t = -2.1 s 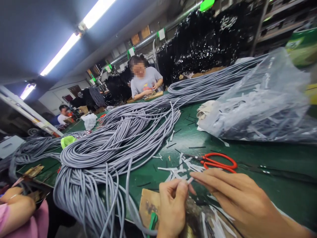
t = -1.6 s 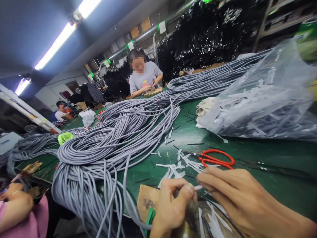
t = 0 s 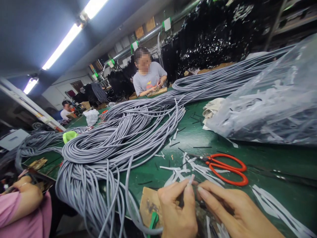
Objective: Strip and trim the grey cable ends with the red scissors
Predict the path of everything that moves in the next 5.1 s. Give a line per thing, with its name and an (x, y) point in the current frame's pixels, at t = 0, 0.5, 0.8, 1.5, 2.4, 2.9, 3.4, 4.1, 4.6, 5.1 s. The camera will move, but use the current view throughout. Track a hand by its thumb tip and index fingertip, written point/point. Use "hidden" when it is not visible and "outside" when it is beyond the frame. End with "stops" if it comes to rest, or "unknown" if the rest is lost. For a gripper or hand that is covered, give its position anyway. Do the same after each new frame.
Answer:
grey cable: (191, 181) (193, 180) (196, 182) (213, 207) (195, 177) (199, 180) (218, 206) (194, 181) (199, 185) (200, 185)
left hand: (189, 183)/(202, 183) (189, 184)/(199, 183) (194, 188)/(204, 199) (220, 209)/(224, 217) (192, 181)/(199, 182) (193, 186)/(199, 186) (218, 204)/(226, 212) (190, 182)/(200, 186) (192, 186)/(201, 189) (189, 186)/(201, 189)
right hand: (195, 188)/(194, 203) (196, 184)/(195, 199) (202, 171)/(202, 190) (204, 190)/(218, 199) (202, 182)/(211, 203) (219, 163)/(214, 171) (217, 202)/(230, 214) (212, 176)/(213, 188) unknown

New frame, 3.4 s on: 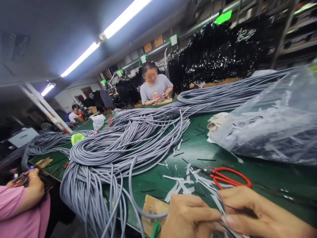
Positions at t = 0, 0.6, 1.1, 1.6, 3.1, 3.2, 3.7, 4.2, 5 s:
grey cable: (221, 218) (198, 191) (202, 196) (203, 196) (197, 194) (197, 194) (196, 188) (211, 210) (182, 181)
left hand: (221, 214)/(230, 226) (194, 190)/(203, 197) (195, 196)/(205, 200) (192, 196)/(205, 201) (192, 194)/(200, 197) (190, 193)/(202, 196) (190, 190)/(202, 189) (217, 205)/(223, 218) (182, 179)/(184, 176)
right hand: (219, 211)/(234, 228) (214, 184)/(216, 199) unknown

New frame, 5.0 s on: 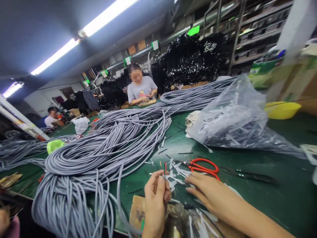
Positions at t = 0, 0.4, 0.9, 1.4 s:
red-handled scissors: (199, 167) (196, 168) (187, 177) (185, 179)
left hand: (164, 175)/(167, 172) (174, 181)/(171, 176) (162, 175)/(168, 184) (163, 177)/(169, 186)
right hand: (189, 184)/(185, 188) (211, 170)/(199, 170) (184, 172)/(182, 168) (187, 175)/(183, 179)

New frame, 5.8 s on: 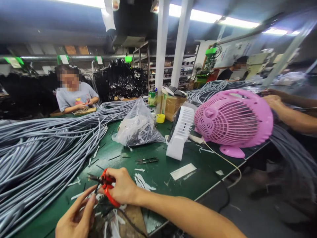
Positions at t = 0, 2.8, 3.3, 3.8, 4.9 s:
right hand: (98, 193)/(106, 186) (101, 196)/(105, 189) (105, 195)/(105, 188) (105, 189)/(106, 187) (108, 193)/(107, 188)

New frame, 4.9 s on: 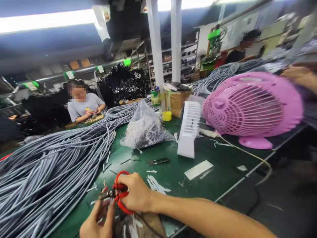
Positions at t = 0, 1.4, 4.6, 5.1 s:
red-handled scissors: (119, 192) (93, 221) (123, 196) (123, 208)
grey cable: (107, 200) (106, 211) hidden hidden
left hand: (112, 200)/(108, 194) (99, 214)/(117, 211) unknown
right hand: (123, 196)/(122, 192) (121, 200)/(120, 206) (133, 183)/(134, 191) (134, 191)/(134, 200)

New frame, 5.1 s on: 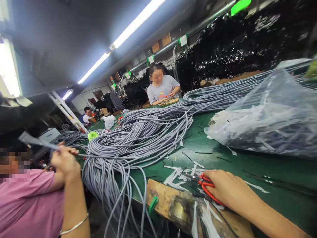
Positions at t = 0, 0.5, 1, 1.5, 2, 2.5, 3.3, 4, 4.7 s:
red-handled scissors: (206, 184) (208, 174) (204, 168) (192, 161) stops
grey cable: hidden (126, 195) (174, 162) (184, 169) (191, 175) (188, 171) (186, 171) (181, 172) (186, 176)
right hand: (212, 181)/(211, 189) (214, 171)/(211, 177) (210, 169)/(207, 170) (203, 181)/(203, 188) (187, 165)/(193, 170) (190, 156)/(197, 161) (188, 170)/(188, 179) (191, 173)/(188, 177) (186, 179)/(181, 186)

